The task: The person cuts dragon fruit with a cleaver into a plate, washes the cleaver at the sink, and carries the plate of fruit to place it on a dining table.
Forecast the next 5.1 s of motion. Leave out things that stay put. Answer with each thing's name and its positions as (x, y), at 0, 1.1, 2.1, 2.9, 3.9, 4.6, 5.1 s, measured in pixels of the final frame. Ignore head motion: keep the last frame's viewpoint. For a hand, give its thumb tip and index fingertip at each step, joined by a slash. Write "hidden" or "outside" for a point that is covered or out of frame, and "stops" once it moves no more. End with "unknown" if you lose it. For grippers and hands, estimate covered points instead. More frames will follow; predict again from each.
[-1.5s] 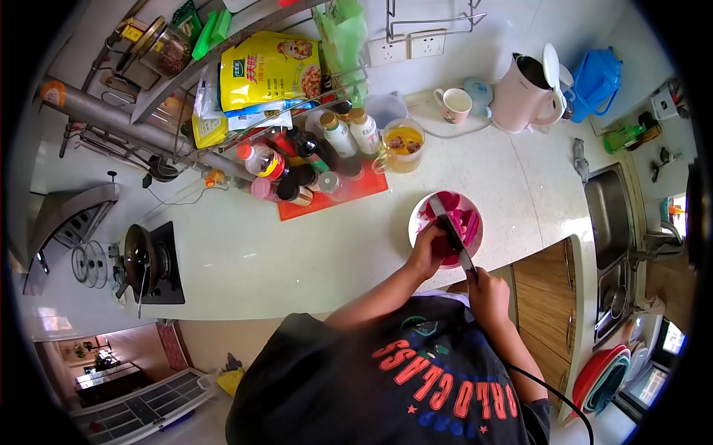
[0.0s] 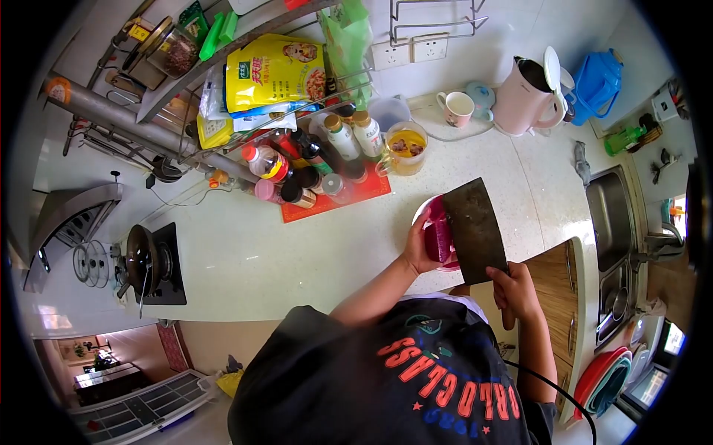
metal cleaver with wooden handle: (476, 231) (486, 239) (459, 254) (453, 256) (474, 240) (508, 247) (504, 248)
left hand: (427, 206)/(460, 206) (436, 214)/(451, 214) (428, 218)/(449, 216) (414, 218)/(448, 213) (443, 227)/(438, 220) (443, 245)/(437, 233) (442, 245)/(437, 226)
right hand: (490, 270)/(499, 284) (497, 282)/(500, 290) (479, 294)/(484, 297) (472, 291)/(474, 290) (493, 283)/(493, 290) (510, 287)/(510, 303) (506, 286)/(508, 300)

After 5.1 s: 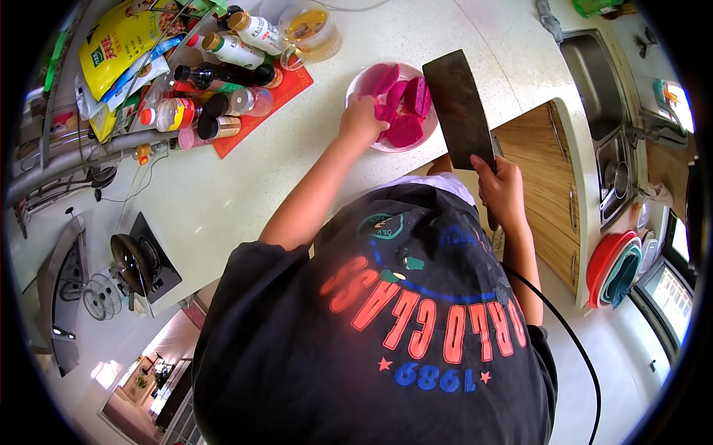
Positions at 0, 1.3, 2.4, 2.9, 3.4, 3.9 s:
left hand: (386, 124)/(374, 103) (363, 107)/(360, 95) (378, 119)/(353, 94) (377, 120)/(352, 98) (379, 111)/(355, 94) (372, 113)/(348, 96)

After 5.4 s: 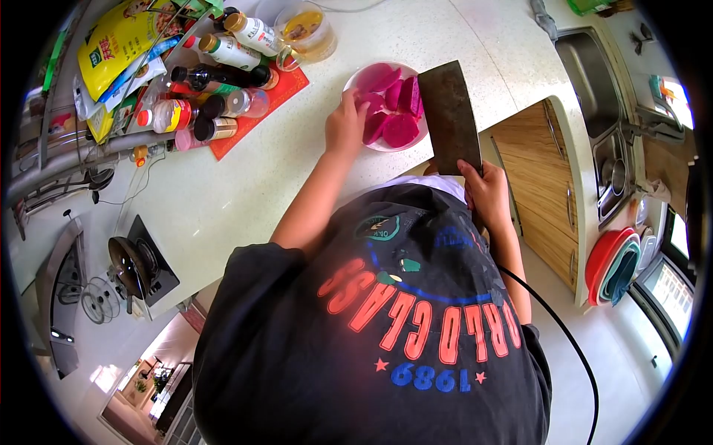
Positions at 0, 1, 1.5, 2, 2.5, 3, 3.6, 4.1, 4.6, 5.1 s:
metal cleaver with wooden handle: (450, 118) (456, 126) (463, 135) (466, 141) (460, 138) (452, 127) (416, 134) (409, 133) (404, 134) (402, 131)
magenta dragon fruit chunk: (399, 130) (399, 130) (399, 130) (401, 132) (403, 133) (383, 120) (385, 131) (383, 130) (387, 130) (389, 128)
left hand: (367, 104)/(357, 92) (378, 130)/(366, 115) (407, 140)/(391, 123) (414, 141)/(418, 130) (393, 135)/(412, 126) (387, 108)/(383, 96) (401, 130)/(401, 111) (387, 131)/(391, 108) (385, 127)/(388, 106) (383, 125)/(392, 105)
right hand: (461, 163)/(467, 183) (466, 172)/(471, 193) (471, 182)/(477, 202) (473, 187)/(477, 208) (469, 185)/(474, 205) (463, 177)/(469, 196) (447, 181)/(451, 184) (443, 180)/(447, 179) (439, 182)/(444, 179) (435, 176)/(444, 177)

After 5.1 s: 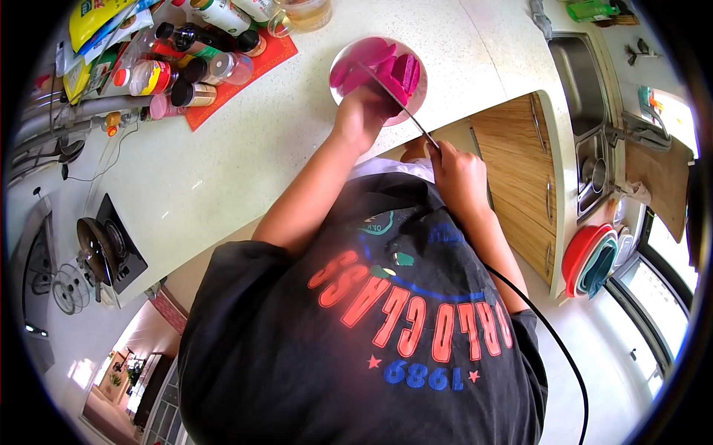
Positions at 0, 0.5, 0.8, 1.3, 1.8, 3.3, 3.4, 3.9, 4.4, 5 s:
metal cleaver with wooden handle: (397, 101) (395, 95) (394, 102) (396, 104) (391, 99) (385, 97) (386, 97) (414, 87) (416, 95) (439, 89)
left hand: (378, 94)/(388, 76) (377, 93)/(385, 72) (375, 94)/(385, 72) (377, 100)/(388, 77) (378, 98)/(388, 71) (377, 93)/(383, 67) (376, 93)/(383, 67) (363, 82)/(384, 66) (363, 68)/(397, 63) (369, 68)/(392, 66)
right hand: (429, 149)/(437, 152) (431, 148)/(436, 150) (434, 153)/(440, 158) (433, 153)/(442, 161) (428, 147)/(437, 154) (425, 147)/(425, 139) (425, 146)/(427, 140) (437, 134)/(448, 153) (444, 133)/(458, 147) (464, 130)/(474, 146)

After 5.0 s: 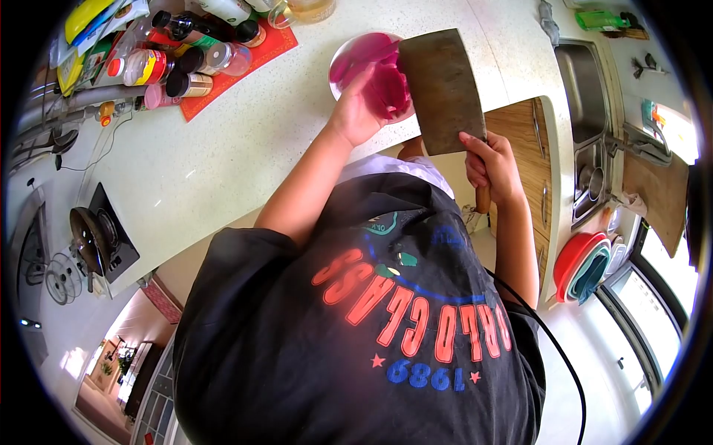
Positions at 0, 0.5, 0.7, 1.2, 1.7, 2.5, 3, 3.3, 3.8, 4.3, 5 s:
metal cleaver with wooden handle: (442, 91) (472, 106) (467, 107) (475, 111) (478, 115) (480, 121) stops
magenta dragon fruit chunk: (387, 91) (393, 95) (395, 97) (394, 97) (398, 95) (400, 97) (398, 101) (395, 103) stops
left hand: (371, 65)/(395, 65) (382, 72)/(394, 75) (387, 71)/(399, 74) (406, 86)/(397, 74) (406, 98)/(395, 83) (408, 102)/(398, 82) (398, 108)/(395, 87) (389, 92)/(392, 95) (397, 109)/(392, 107) (389, 108)/(384, 116) (389, 119)/(383, 112)
right hand: (465, 134)/(475, 152) (483, 146)/(486, 161) (477, 147)/(482, 164) (482, 148)/(485, 164) (482, 151)/(489, 170) (484, 156)/(485, 169) stops

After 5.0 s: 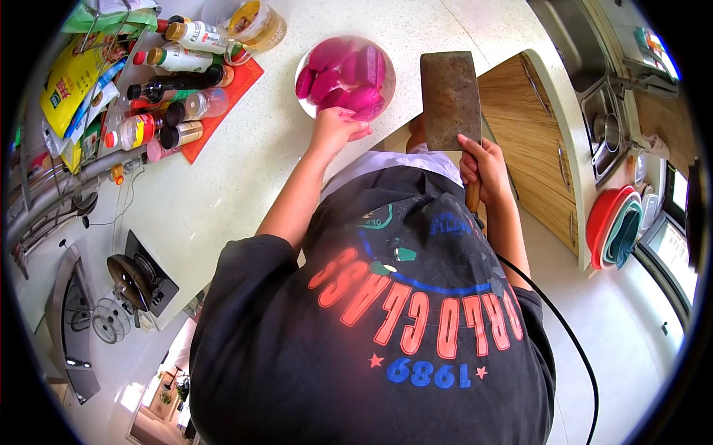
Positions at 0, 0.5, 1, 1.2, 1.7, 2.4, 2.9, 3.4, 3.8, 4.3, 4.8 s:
magenta dragon fruit chunk: (361, 103) (364, 101) (367, 98) (367, 97) (370, 97) (372, 95) (374, 94) (367, 101) stops
left hand: (362, 120)/(356, 114) (372, 126)/(361, 114) (374, 112)/(365, 116) (369, 106)/(368, 118) (362, 109)/(363, 86) (361, 97)/(362, 86) (369, 96)/(368, 83) (347, 77)/(339, 71) (357, 70)/(340, 74) stops

